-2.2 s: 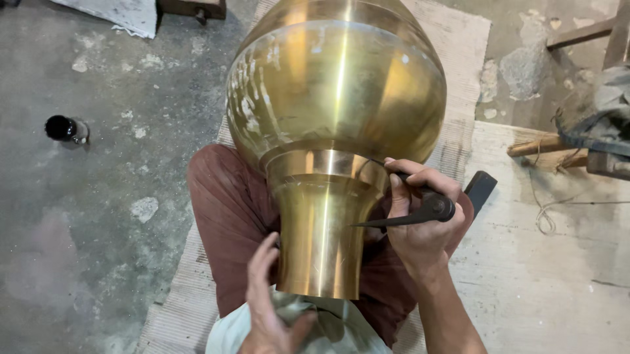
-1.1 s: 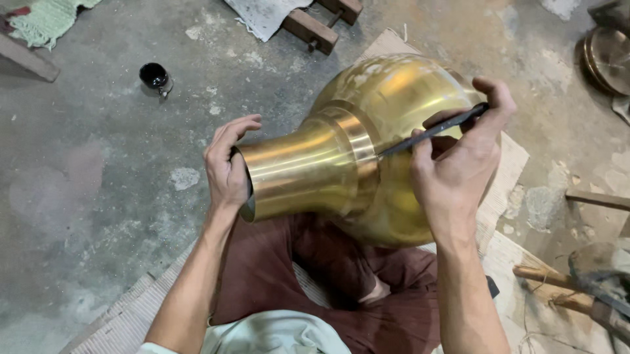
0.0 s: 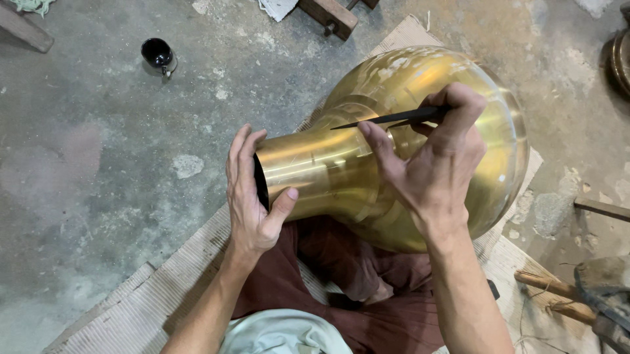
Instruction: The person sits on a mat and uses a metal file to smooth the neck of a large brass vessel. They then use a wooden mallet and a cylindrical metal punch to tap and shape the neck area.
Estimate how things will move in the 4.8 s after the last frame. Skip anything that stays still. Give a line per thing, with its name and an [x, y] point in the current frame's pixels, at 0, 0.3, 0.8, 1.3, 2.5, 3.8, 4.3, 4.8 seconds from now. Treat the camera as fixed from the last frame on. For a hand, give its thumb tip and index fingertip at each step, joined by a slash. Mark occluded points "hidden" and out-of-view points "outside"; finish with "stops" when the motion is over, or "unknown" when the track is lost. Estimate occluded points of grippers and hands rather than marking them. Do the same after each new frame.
large brass vessel: [399, 152] [397, 154] [389, 160] [387, 161] [380, 168] [382, 173] [380, 172] [378, 169]
black pointed metal divider tool: [399, 117] [375, 117] [362, 96] [376, 100] [348, 129] [364, 185] [349, 153] [352, 158]
left hand: [297, 191]/[257, 133] [294, 194]/[254, 135] [290, 198]/[248, 140] [291, 200]/[248, 142] [287, 207]/[250, 152] [285, 209]/[252, 161] stops
right hand: [365, 121]/[441, 101] [356, 113]/[408, 83] [343, 102]/[387, 57] [352, 108]/[413, 62] [330, 132]/[370, 106] [345, 176]/[392, 168] [330, 151]/[375, 133] [329, 152]/[376, 141]

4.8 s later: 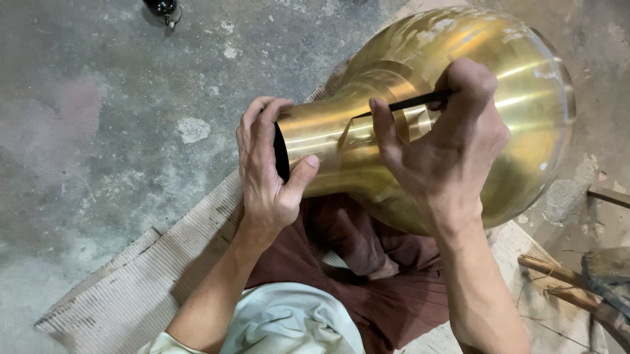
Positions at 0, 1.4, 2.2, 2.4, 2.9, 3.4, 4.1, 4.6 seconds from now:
large brass vessel: [431, 121] [427, 136] [422, 132] [423, 134] [425, 148] [432, 123] [431, 91] [418, 55]
black pointed metal divider tool: [407, 103] [401, 172] [401, 162] [401, 160] [405, 196] [418, 156] [407, 138] [393, 56]
left hand: [318, 160]/[283, 108] [302, 144]/[275, 95] [303, 190]/[290, 166] [304, 184]/[297, 169] [313, 187]/[306, 183] [317, 162]/[312, 155] [307, 121]/[308, 132] [294, 81]/[294, 111]
right hand: [376, 97]/[446, 80] [374, 163]/[444, 179] [367, 146]/[442, 164] [372, 144]/[440, 160] [380, 179]/[446, 204] [384, 138]/[461, 157] [380, 123]/[448, 140] [367, 47]/[436, 46]

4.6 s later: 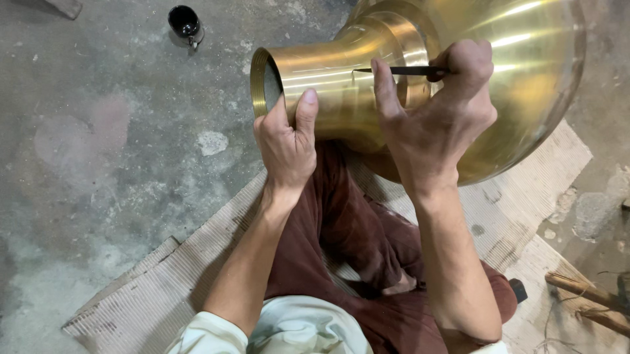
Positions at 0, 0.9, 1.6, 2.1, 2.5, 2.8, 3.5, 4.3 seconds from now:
large brass vessel: [431, 69] [415, 25] outside outside outside outside outside outside
black pointed metal divider tool: [406, 70] [388, 21] [380, 24] outside outside outside outside outside
left hand: [308, 96]/[308, 124] [291, 75]/[299, 73] [289, 20]/[293, 41] [292, 17]/[295, 7] outside outside [294, 37]/[283, 19] [298, 23]/[292, 40]
right hand: [380, 62]/[449, 60] [367, 20]/[427, 4] [358, 20]/[418, 18] outside outside outside outside outside

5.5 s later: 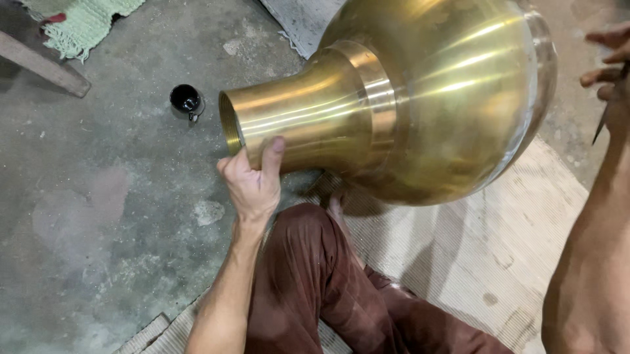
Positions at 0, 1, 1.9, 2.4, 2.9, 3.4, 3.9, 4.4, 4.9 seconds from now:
large brass vessel: [406, 98] [444, 185] [437, 159] [496, 239] [505, 283] [464, 300] [452, 296] [444, 295] [441, 296]
black pointed metal divider tool: [608, 108] [592, 239] hidden hidden hidden [569, 328] [534, 308] [493, 300] [466, 305]
left hand: [275, 149]/[269, 175] [291, 207]/[284, 186] [243, 147]/[276, 128] [311, 227]/[328, 233] [334, 312]/[345, 300] [309, 345]/[334, 305] [302, 344]/[328, 283] [298, 344]/[325, 278] [296, 346]/[325, 275]
right hand: [624, 55]/[604, 58] [568, 227]/[564, 222] [511, 228]/[515, 227] [331, 273]/[335, 266] outside [613, 311]/outside [551, 290]/outside [475, 272]/[563, 304] [445, 274]/[537, 287]

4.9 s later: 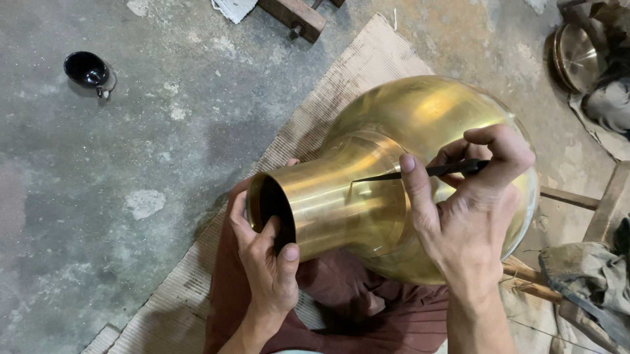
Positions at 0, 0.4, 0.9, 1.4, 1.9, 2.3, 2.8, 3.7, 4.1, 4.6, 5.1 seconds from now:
black pointed metal divider tool: [428, 171] [429, 171] [456, 157] [423, 167] [416, 167] [423, 185] [434, 210] [421, 177] [421, 200] [431, 224] [432, 237]
left hand: [286, 249]/[297, 199] [286, 248]/[300, 197] [287, 247]/[300, 198] [284, 251]/[297, 198] [316, 257]/[296, 192] [322, 252]/[295, 200] [320, 253]/[293, 206] [320, 243]/[251, 164] [317, 246]/[256, 163] [324, 249]/[258, 171] [325, 245]/[249, 180]
right hand: [408, 155]/[480, 133] [414, 151]/[485, 134] [452, 133]/[519, 124] [411, 146]/[472, 144] [397, 153]/[465, 146] [406, 170]/[471, 169] [418, 191]/[480, 203] [401, 160]/[465, 163] [405, 181]/[466, 192] [415, 203]/[480, 227] [413, 217]/[478, 240]

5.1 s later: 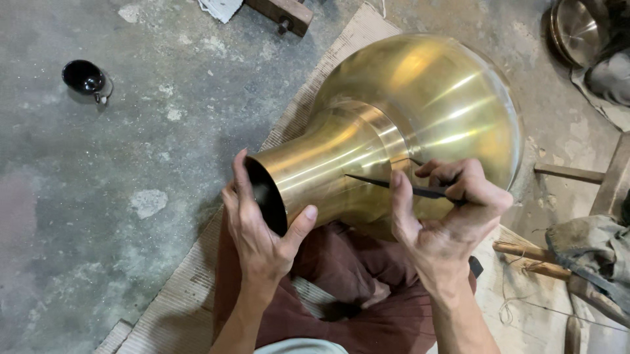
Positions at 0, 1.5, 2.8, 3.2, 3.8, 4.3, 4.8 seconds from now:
large brass vessel: [394, 146] [405, 132] [398, 124] stops
black pointed metal divider tool: [413, 189] [419, 193] [404, 182] [402, 190] [402, 179] [398, 178] [400, 189]
left hand: [314, 210]/[237, 154] [314, 202]/[248, 149] [305, 200]/[236, 150] [306, 199]/[237, 152] [297, 206]/[217, 144] [294, 198]/[230, 141] [295, 200]/[228, 146]
right hand: [395, 172]/[456, 184] [398, 180]/[461, 191] [382, 170]/[444, 181] [385, 180]/[424, 204] [370, 165]/[435, 171] [372, 166]/[428, 176] [376, 179]/[433, 189]

